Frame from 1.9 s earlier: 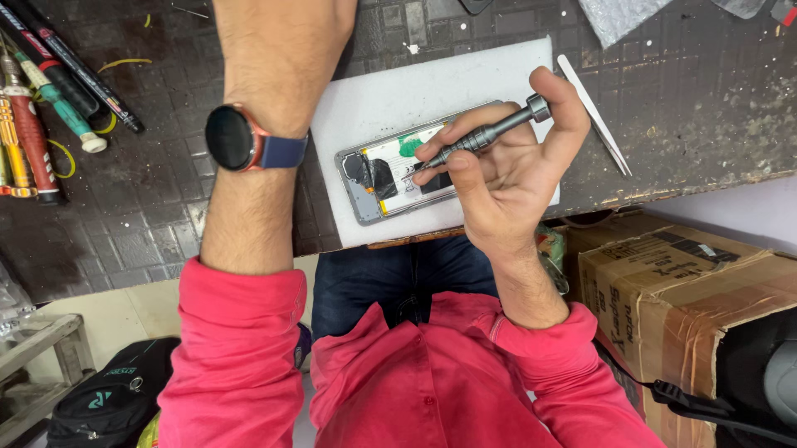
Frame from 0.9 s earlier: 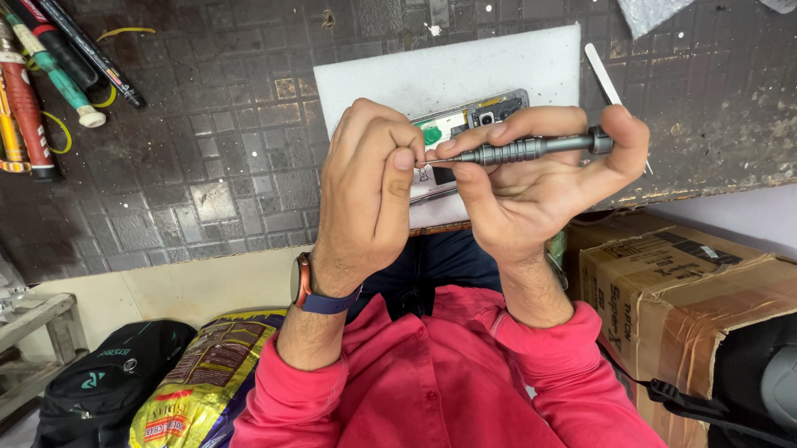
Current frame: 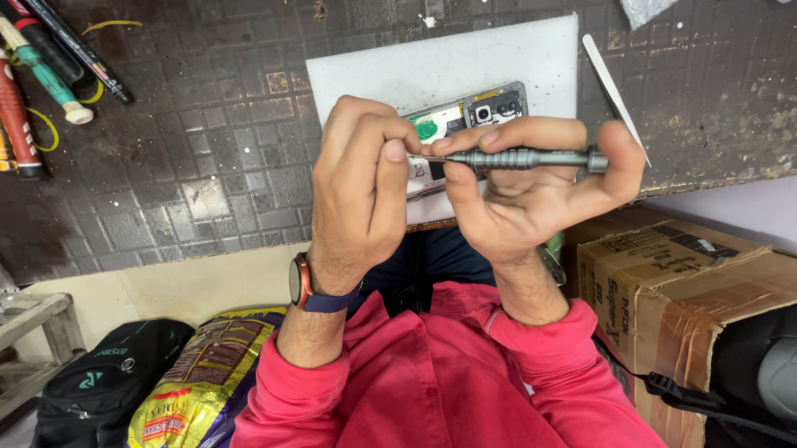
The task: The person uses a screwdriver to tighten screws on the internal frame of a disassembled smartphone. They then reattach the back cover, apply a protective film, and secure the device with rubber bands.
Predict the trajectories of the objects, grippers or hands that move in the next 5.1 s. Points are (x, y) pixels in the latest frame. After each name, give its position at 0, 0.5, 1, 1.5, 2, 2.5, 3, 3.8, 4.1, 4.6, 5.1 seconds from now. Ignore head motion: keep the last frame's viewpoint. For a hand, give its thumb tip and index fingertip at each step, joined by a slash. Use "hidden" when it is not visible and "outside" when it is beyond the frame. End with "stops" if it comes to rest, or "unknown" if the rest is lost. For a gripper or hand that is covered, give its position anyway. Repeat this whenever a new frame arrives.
gray metal precision screwdriver: (517, 158) (434, 173) (424, 178) (418, 194) (426, 188) (435, 180) (413, 201) (386, 226) (619, 143) (676, 102) (684, 102)
tiny screw: (411, 154) (383, 197) (378, 196) (380, 200) hidden hidden hidden hidden hidden hidden hidden
left hand: (395, 136)/(408, 142) (293, 121)/(333, 129) (287, 124)/(329, 132) (287, 122)/(329, 133) (280, 120)/(325, 132) (282, 124)/(325, 134) (284, 122)/(325, 133) (299, 114)/(321, 127) (332, 107)/(349, 120) outside outside
right hand: (456, 161)/(612, 135) (404, 191)/(469, 111) (400, 192)/(448, 121) (396, 206)/(415, 172) (481, 288)/(381, 200) (463, 269)/(388, 199) (385, 213)/(375, 212) (372, 232)/(354, 243) (561, 142)/(733, 124) (639, 88)/outside (650, 89)/outside

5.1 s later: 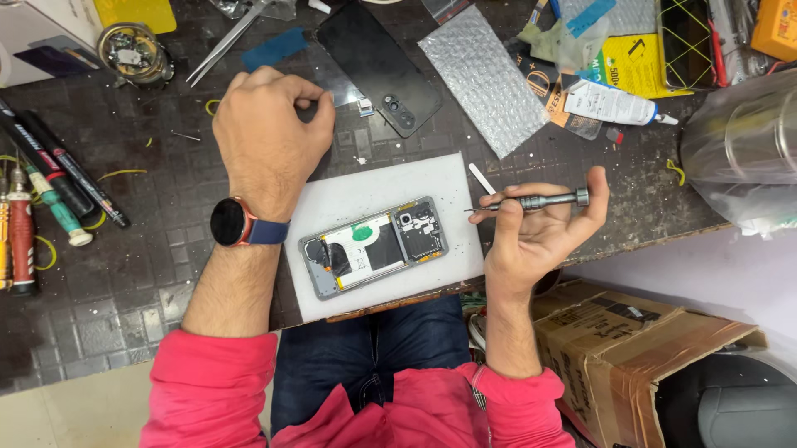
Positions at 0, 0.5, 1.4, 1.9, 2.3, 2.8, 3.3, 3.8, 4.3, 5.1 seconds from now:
gray metal precision screwdriver: (533, 202) (538, 203) (513, 221) (509, 227) (505, 232) (498, 239) (506, 217) (348, 267) (350, 272) (327, 285)
tiny screw: hidden hidden (438, 209) (434, 207) (437, 209) (436, 207) (374, 242) (311, 277) (317, 280) hidden
left hand: (324, 98)/(314, 98) (311, 78)/(301, 82) (430, 184)/(431, 204) (434, 192)/(429, 207) (434, 193)/(428, 205) (434, 192)/(427, 203) (411, 156)/(435, 184) (413, 156)/(428, 183) (412, 155)/(426, 183) (408, 154)/(421, 183)
right hand: (510, 195)/(597, 177) (515, 195)/(602, 179) (471, 216)/(592, 215) (466, 216)/(569, 220) (464, 215)/(563, 228) (456, 220)/(558, 243) (475, 219)/(594, 210) (345, 282)/(362, 242) (343, 293)/(346, 254) (387, 313)/(333, 280)

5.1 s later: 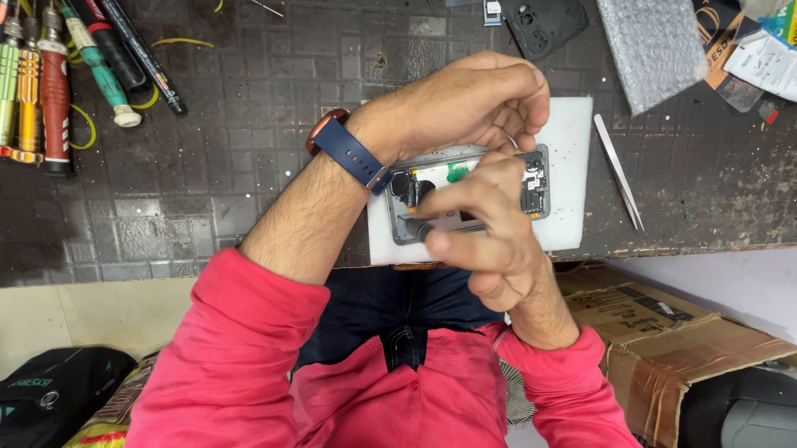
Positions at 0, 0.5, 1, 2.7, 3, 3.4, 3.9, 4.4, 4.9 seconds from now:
gray metal precision screwdriver: (426, 233) (435, 232) (433, 232) (482, 205) (481, 205) (522, 188) (622, 189) (620, 199) (616, 203)
left hand: (535, 81)/(536, 123) (534, 84)/(537, 125) outside/(491, 42) outside outside (465, 7)/(462, 11) (525, 161)/(530, 151) (529, 145)/(516, 174) (532, 148)/(512, 180)
right hand: (497, 284)/(435, 228) (434, 249)/(446, 222) (409, 250)/(450, 231) (442, 226)/(528, 161) (442, 225)/(527, 160) (495, 205)/(606, 143) (605, 187)/(724, 194) (599, 196)/(724, 206) (586, 192)/(723, 219)

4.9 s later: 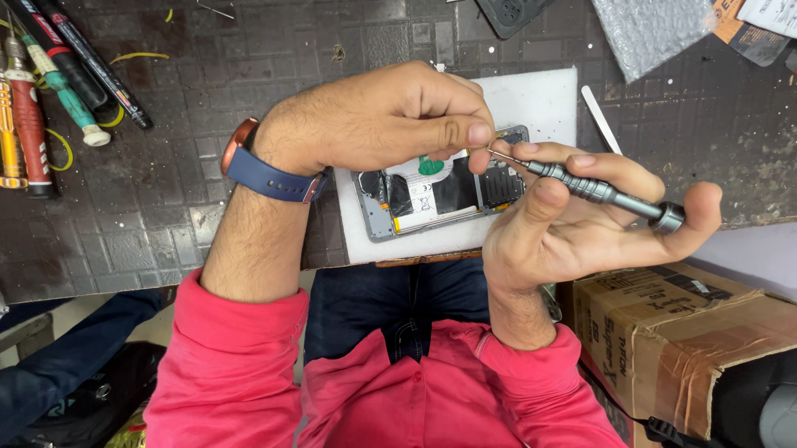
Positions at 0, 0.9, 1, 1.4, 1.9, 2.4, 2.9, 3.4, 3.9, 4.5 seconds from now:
gray metal precision screwdriver: (590, 189) (587, 190) (589, 188) (588, 187) (432, 168) (406, 154) (401, 156) (378, 165) (380, 174) (387, 160)
tiny screw: (487, 149) (492, 147) (493, 147) (478, 161) (417, 167) (352, 173) (353, 172) hidden hidden hidden
left hand: (488, 138)/(482, 171) (489, 145)/(483, 166) (490, 143)/(485, 165) (487, 89)/(499, 141) (450, 40)/(474, 106) (455, 50)/(466, 95) (461, 53)/(466, 96) (454, 37)/(465, 95) (443, 33)/(449, 88) (446, 40)/(451, 87)
right hand: (554, 180)/(711, 199) (542, 179)/(709, 201) (545, 177)/(711, 202) (541, 178)/(707, 199) (405, 185)/(479, 141) (387, 170)/(439, 113) (382, 170)/(422, 117) (401, 219)/(387, 136) (409, 203)/(390, 148) (397, 183)/(403, 125)

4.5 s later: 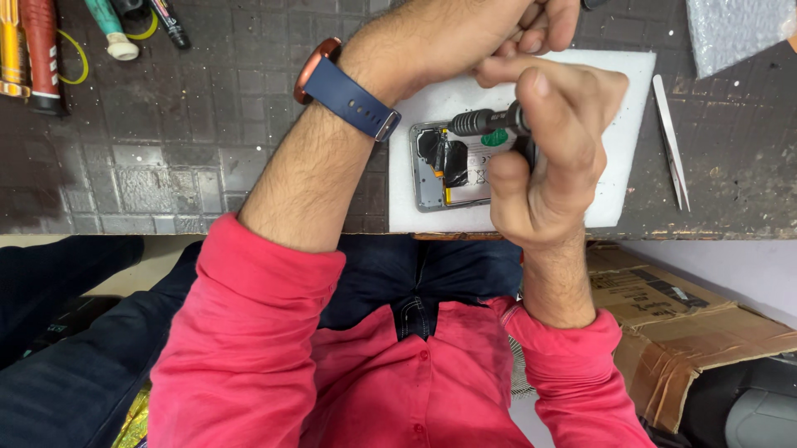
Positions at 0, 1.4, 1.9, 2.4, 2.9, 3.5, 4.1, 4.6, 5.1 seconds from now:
gray metal precision screwdriver: (486, 121) (527, 134) (543, 132) (659, 125) (776, 142) (685, 87) (677, 90) (674, 95) (671, 101)
right hand: (485, 149)/(524, 82) (478, 137)/(596, 93) (494, 137)/(626, 94) (643, 142)/outside (740, 155)/outside (618, 46)/(632, 56) (611, 49)/(619, 67) (607, 63)/(622, 80) (611, 65)/(634, 81)

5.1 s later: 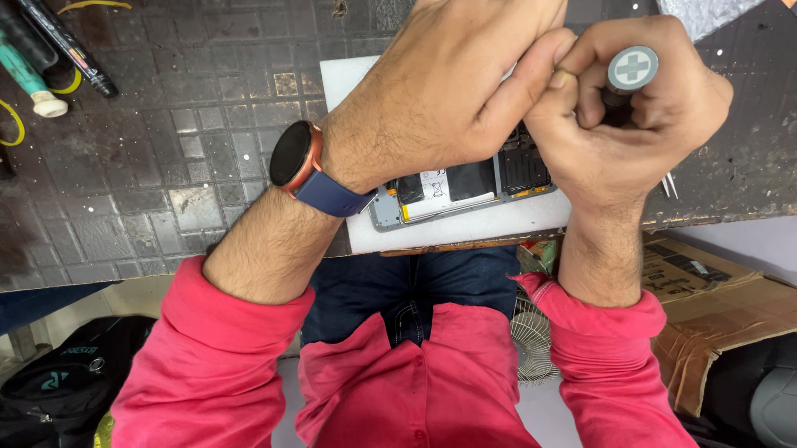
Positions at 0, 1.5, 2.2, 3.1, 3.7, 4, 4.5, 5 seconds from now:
gray metal precision screwdriver: (621, 90) (647, 84) (682, 68) (688, 73) (705, 98) (723, 46) (724, 54) (728, 58)
left hand: (540, 50)/(534, 46) (556, 40)/(559, 27) (549, 40)/(547, 41) (568, 60)/(572, 27) outside/(530, 16) outside/(539, 55) (563, 22)/(565, 51) (565, 20)/(553, 64)
right hand: (554, 58)/(579, 72) (556, 46)/(575, 59) (596, 58)/(617, 64) (592, 41)/(619, 56) (676, 75)/(635, 93) (707, 56)/(677, 54) (692, 64)/(706, 22) (718, 76)/(658, 109)

